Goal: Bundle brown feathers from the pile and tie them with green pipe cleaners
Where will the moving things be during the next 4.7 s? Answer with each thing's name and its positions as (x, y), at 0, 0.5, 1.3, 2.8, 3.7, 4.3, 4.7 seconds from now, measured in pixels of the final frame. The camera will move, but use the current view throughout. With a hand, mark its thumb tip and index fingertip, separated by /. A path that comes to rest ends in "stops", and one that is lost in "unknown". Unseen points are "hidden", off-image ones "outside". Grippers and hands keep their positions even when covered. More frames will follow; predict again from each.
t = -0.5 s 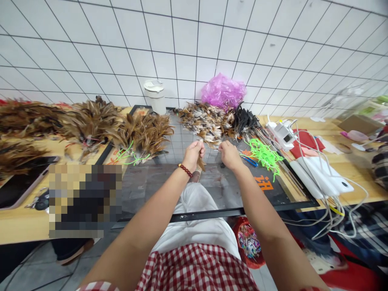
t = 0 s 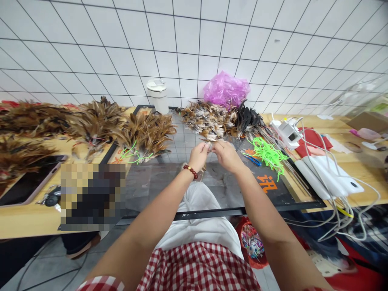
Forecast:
left hand: (210, 146)/(209, 152) (213, 147)/(212, 154) (202, 138)/(202, 147) unknown
right hand: (213, 150)/(211, 151) (215, 147)/(212, 148) (220, 147)/(218, 144) (215, 149)/(214, 142) (212, 147)/(212, 149) (205, 156)/(204, 155) (214, 148)/(216, 151)

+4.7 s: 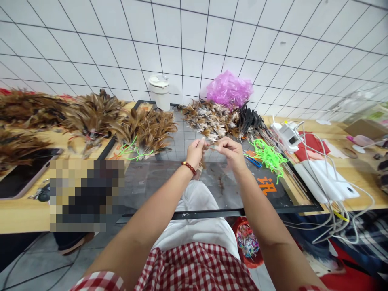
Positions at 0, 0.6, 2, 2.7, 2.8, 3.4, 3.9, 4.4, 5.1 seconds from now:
left hand: (205, 139)/(206, 145) (212, 140)/(211, 147) (213, 142)/(210, 149) (204, 136)/(203, 144) (204, 135)/(203, 143) (212, 146)/(211, 152) (210, 142)/(210, 148) (213, 145)/(211, 152) (204, 137)/(202, 144)
right hand: (217, 148)/(218, 151) (219, 143)/(220, 146) (226, 139)/(224, 141) (228, 144)/(224, 144) (227, 144)/(222, 143) (216, 147)/(215, 137) (214, 146)/(216, 150) (212, 152)/(211, 155) (210, 162)/(207, 159)

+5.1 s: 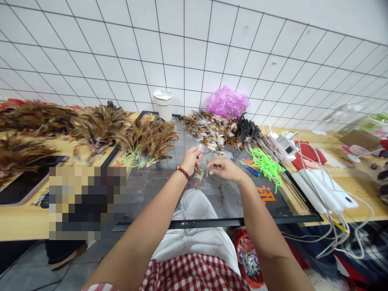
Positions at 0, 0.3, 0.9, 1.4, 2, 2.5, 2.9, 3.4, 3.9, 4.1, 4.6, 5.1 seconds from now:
small bundle of brown feathers: (198, 164) (198, 164) (201, 165) (203, 166) (207, 163) (207, 162) (208, 163) (208, 165) (207, 163) (197, 159) (193, 159) (192, 160)
left hand: (204, 146)/(203, 153) (204, 146)/(202, 153) (207, 149)/(205, 156) (213, 153)/(210, 160) (216, 154)/(212, 161) (215, 154)/(213, 161) (215, 154)/(212, 161) (218, 156)/(214, 161) (214, 151)/(211, 159) (198, 142)/(198, 150) (192, 141)/(193, 150) (191, 142)/(192, 149)
right hand: (210, 170)/(207, 167) (205, 177)/(205, 178) (209, 178)/(204, 177) (211, 162)/(209, 161) (217, 153)/(216, 151) (214, 156)/(214, 153) (213, 156)/(214, 157) (218, 153)/(214, 149) (219, 150)/(218, 153) (220, 154)/(219, 154) (223, 159)/(221, 158) (214, 161)/(210, 161)

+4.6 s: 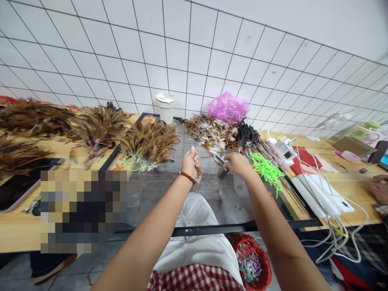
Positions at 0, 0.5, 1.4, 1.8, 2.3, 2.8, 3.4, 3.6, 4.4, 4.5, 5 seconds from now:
small bundle of brown feathers: (196, 163) (195, 164) (200, 165) (208, 167) (213, 170) (212, 168) (212, 167) (214, 167) (205, 166) (205, 165) (211, 168)
left hand: (195, 145)/(195, 154) (193, 146)/(195, 153) (203, 148)/(202, 156) (214, 159)/(214, 166) (221, 163)/(217, 171) (221, 158)/(218, 166) (220, 157)/(218, 164) (222, 159)/(218, 166) (209, 152)/(208, 159) (209, 152)/(209, 159) (215, 160)/(215, 166)
right hand: (224, 164)/(222, 162) (217, 165)/(213, 165) (222, 177)/(218, 177) (221, 169)/(218, 171) (222, 164)/(219, 164) (223, 163)/(216, 155) (223, 161)/(217, 155) (221, 162)/(218, 155) (226, 169)/(225, 169) (226, 166)/(224, 167) (222, 165)/(218, 159)

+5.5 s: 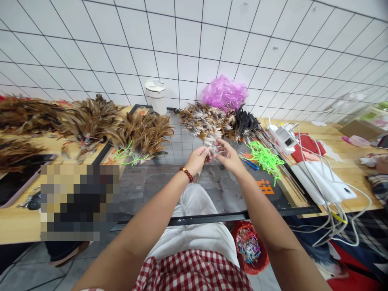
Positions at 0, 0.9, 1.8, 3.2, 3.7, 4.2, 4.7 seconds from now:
small bundle of brown feathers: (207, 158) (198, 159) (206, 160) (205, 158) (206, 163) stops
left hand: (212, 149)/(211, 156) (204, 143)/(204, 150) (211, 146)/(210, 155) (211, 147)/(209, 154) (217, 149)/(214, 154) (216, 151)/(213, 157) (218, 151)/(216, 158)
right hand: (214, 154)/(214, 142) (212, 176)/(210, 176) (211, 149)/(213, 152) (210, 151)/(212, 151) (213, 153)/(213, 149) (217, 149)/(215, 148) (215, 151)/(214, 152)

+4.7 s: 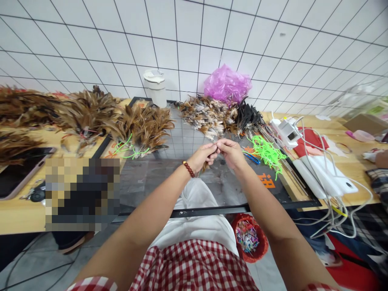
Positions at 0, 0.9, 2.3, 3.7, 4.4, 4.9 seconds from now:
small bundle of brown feathers: (208, 159) (201, 154) (208, 151) (207, 160) (206, 160) (211, 157)
green pipe cleaner: hidden hidden hidden hidden (235, 140) (225, 147)
left hand: (219, 145)/(217, 152) (207, 139)/(207, 145) (215, 143)/(213, 150) (216, 144)/(213, 152) (215, 144)/(212, 151) (219, 145)/(216, 152)
right hand: (216, 144)/(215, 145) (226, 158)/(225, 159) (218, 145)/(220, 136) (253, 140)/(252, 140) (247, 128)/(247, 131) (221, 146)/(220, 147)

